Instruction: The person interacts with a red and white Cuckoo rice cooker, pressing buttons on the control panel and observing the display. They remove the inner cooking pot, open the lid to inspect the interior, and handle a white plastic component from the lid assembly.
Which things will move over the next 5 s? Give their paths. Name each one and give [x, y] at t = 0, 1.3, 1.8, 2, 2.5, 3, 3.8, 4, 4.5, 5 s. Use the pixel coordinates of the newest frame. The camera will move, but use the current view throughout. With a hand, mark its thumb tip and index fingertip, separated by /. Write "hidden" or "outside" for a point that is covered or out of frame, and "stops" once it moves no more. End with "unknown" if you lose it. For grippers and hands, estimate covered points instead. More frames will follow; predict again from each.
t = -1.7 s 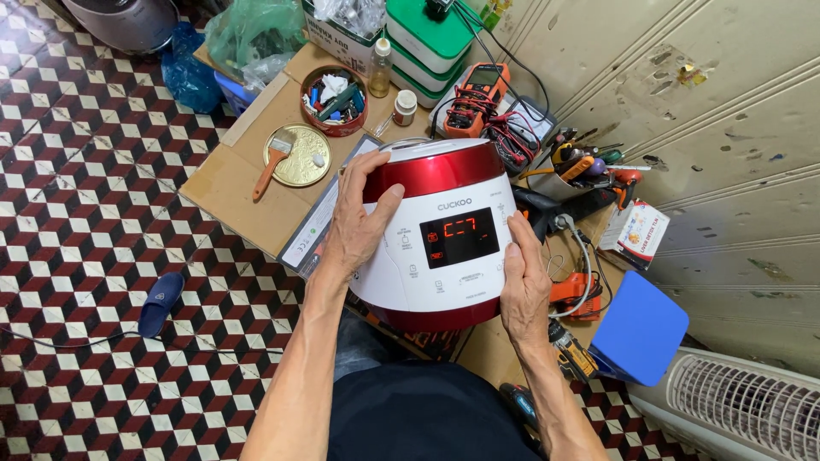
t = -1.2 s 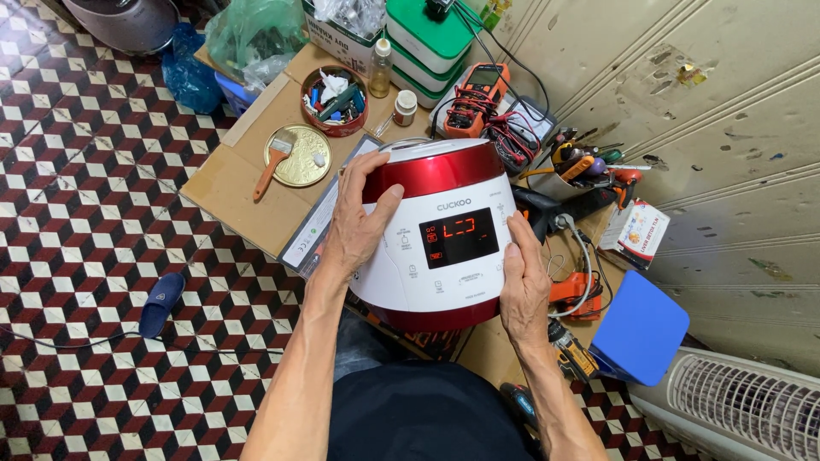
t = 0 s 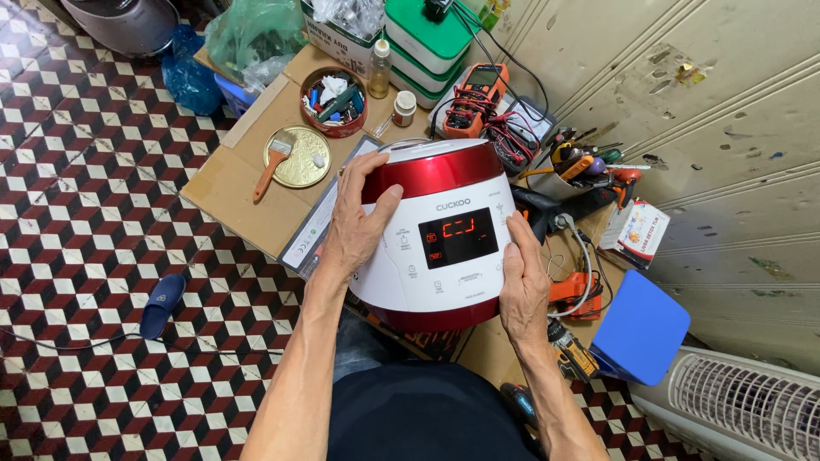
right hand: [514, 248]/[511, 218] [511, 247]/[510, 218] [512, 247]/[516, 215] [517, 249]/[519, 217] [523, 260]/[523, 229] [522, 262]/[522, 232] [521, 263]/[523, 233] [518, 268]/[518, 240] [513, 271]/[509, 247] [510, 274]/[506, 249]

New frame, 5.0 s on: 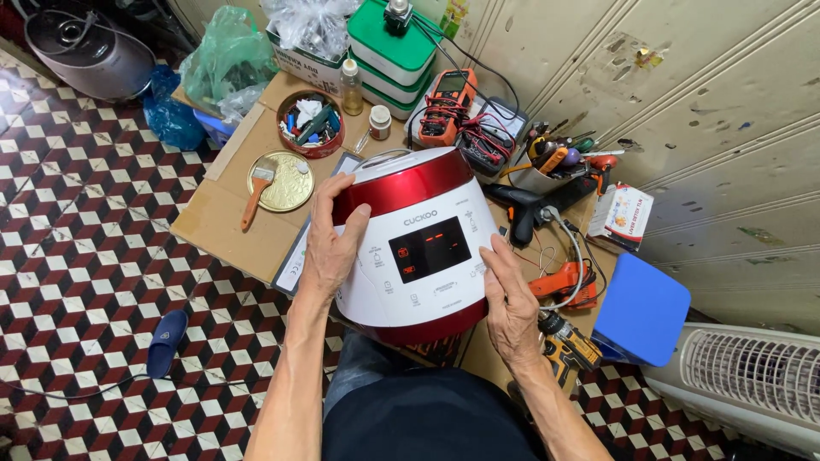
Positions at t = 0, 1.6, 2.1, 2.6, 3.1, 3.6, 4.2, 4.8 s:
red and white Cuckoo rice cooker: [411, 245] [485, 292] [428, 274] [385, 247] [398, 263] [396, 235] [373, 242] [373, 242]
round white plastic steam vent cap: hidden [440, 248] [372, 261] [343, 222] [356, 229] [356, 197] [335, 204] [335, 204]
left hand: [365, 212]/[350, 180] [393, 220]/[409, 227] [327, 205]/[349, 212] [287, 181]/[307, 190] [307, 185]/[318, 189] [346, 219]/[326, 187] [346, 245]/[334, 186] [383, 280]/[406, 230]

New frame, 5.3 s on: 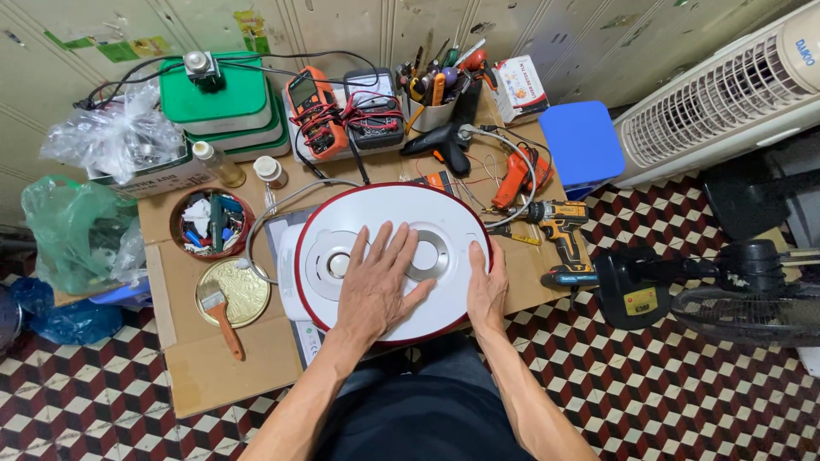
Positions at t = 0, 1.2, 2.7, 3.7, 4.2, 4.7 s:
left hand: [432, 283]/[413, 231] [433, 284]/[412, 234] [362, 288]/[305, 250] [317, 284]/[272, 265] [363, 290]/[309, 243] [362, 294]/[303, 254]
right hand: [476, 244]/[482, 236] [466, 245]/[473, 236] [470, 251]/[481, 234] [372, 291]/[363, 259] [343, 217]/[345, 192] [301, 221]/[292, 202]

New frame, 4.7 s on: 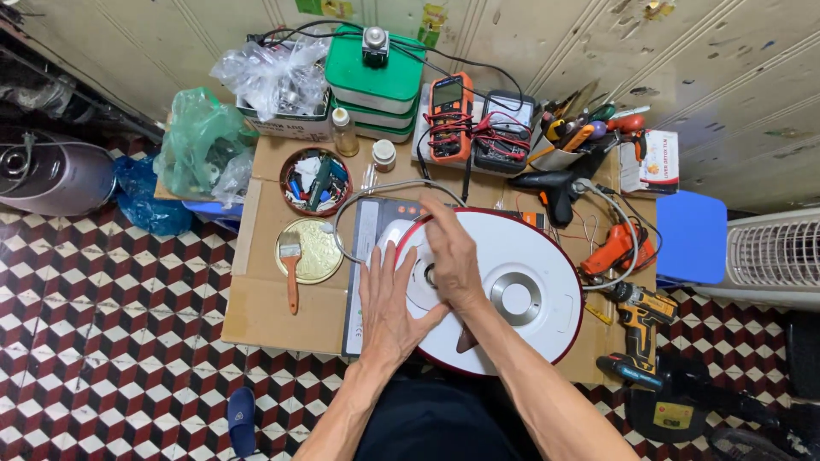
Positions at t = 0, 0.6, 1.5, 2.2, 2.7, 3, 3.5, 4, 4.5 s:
left hand: [444, 312]/[408, 253] [446, 303]/[424, 259] [452, 304]/[439, 264] [451, 311]/[438, 247] [453, 312]/[442, 238] [453, 312]/[439, 237] [454, 315]/[439, 240] [400, 283]/[367, 246] [398, 280]/[373, 248]
right hand: [428, 226]/[421, 202] [553, 276]/[530, 253] [570, 329]/[566, 310] [570, 327]/[579, 310] [565, 327]/[575, 308] [564, 328]/[574, 309] [560, 328]/[572, 310] [486, 326]/[497, 293] [456, 316]/[460, 285]

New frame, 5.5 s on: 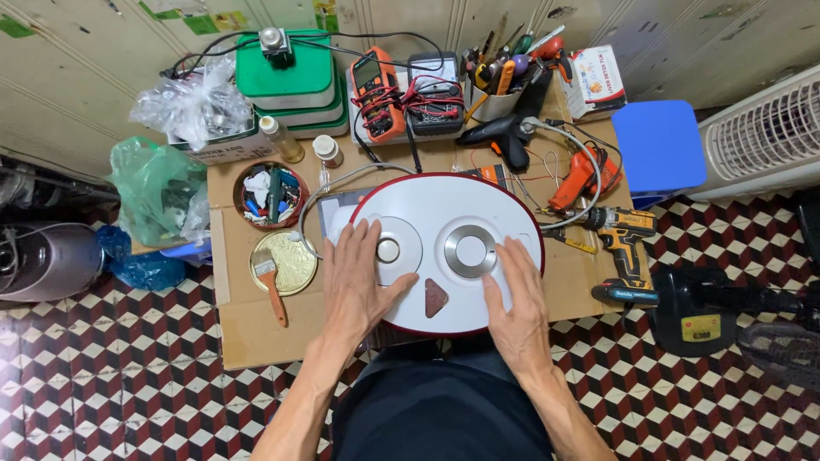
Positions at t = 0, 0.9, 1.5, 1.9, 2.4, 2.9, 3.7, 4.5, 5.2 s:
round white plastic steam vent cap: [391, 251] [376, 262] [413, 272] [415, 273] [436, 303] [435, 303] [432, 299] [424, 291] [488, 303]
left hand: [413, 277]/[368, 222] [321, 271]/[363, 234] [374, 283]/[388, 245] [399, 292]/[396, 250] [420, 334]/[419, 293] [420, 329]/[419, 297] [381, 298]/[394, 266] [372, 295]/[393, 267] [446, 321]/[455, 290]
right hand: [488, 280]/[502, 245] [436, 279]/[435, 243] [424, 296]/[442, 242] [426, 300]/[445, 247] [455, 315]/[444, 281] [450, 320]/[445, 289] [461, 291]/[453, 264] [462, 285]/[445, 265] [508, 313]/[503, 276]

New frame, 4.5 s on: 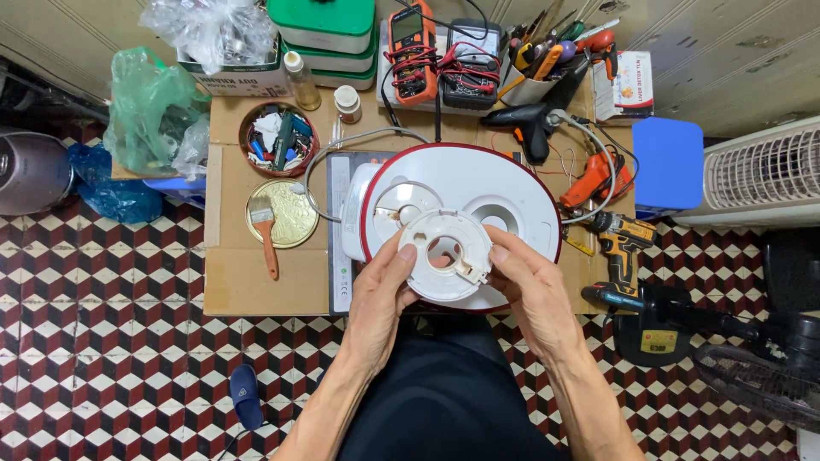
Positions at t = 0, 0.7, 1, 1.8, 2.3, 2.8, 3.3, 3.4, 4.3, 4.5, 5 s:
round white plastic steam vent cap: [445, 256] [502, 278] [490, 286] [395, 264] [377, 254] [382, 257] [421, 276] [439, 280] [488, 298] [465, 304] [423, 282]
left hand: [406, 249]/[425, 224] [476, 287]/[482, 259] [464, 295]/[476, 270] [401, 322]/[385, 216] [360, 271]/[380, 225] [360, 268]/[391, 231] [409, 294]/[426, 262] [438, 304]/[441, 261] [472, 318]/[445, 257] [448, 302]/[437, 268] [415, 279]/[432, 259]
right hand: [497, 253]/[477, 232] [531, 289]/[527, 253] [526, 292]/[522, 259] [447, 267]/[425, 245] [439, 260]/[416, 242] [421, 271]/[412, 245] [472, 281]/[461, 269] [478, 288]/[469, 273] [525, 293]/[491, 275] [486, 303]/[463, 291] [439, 314]/[431, 275]

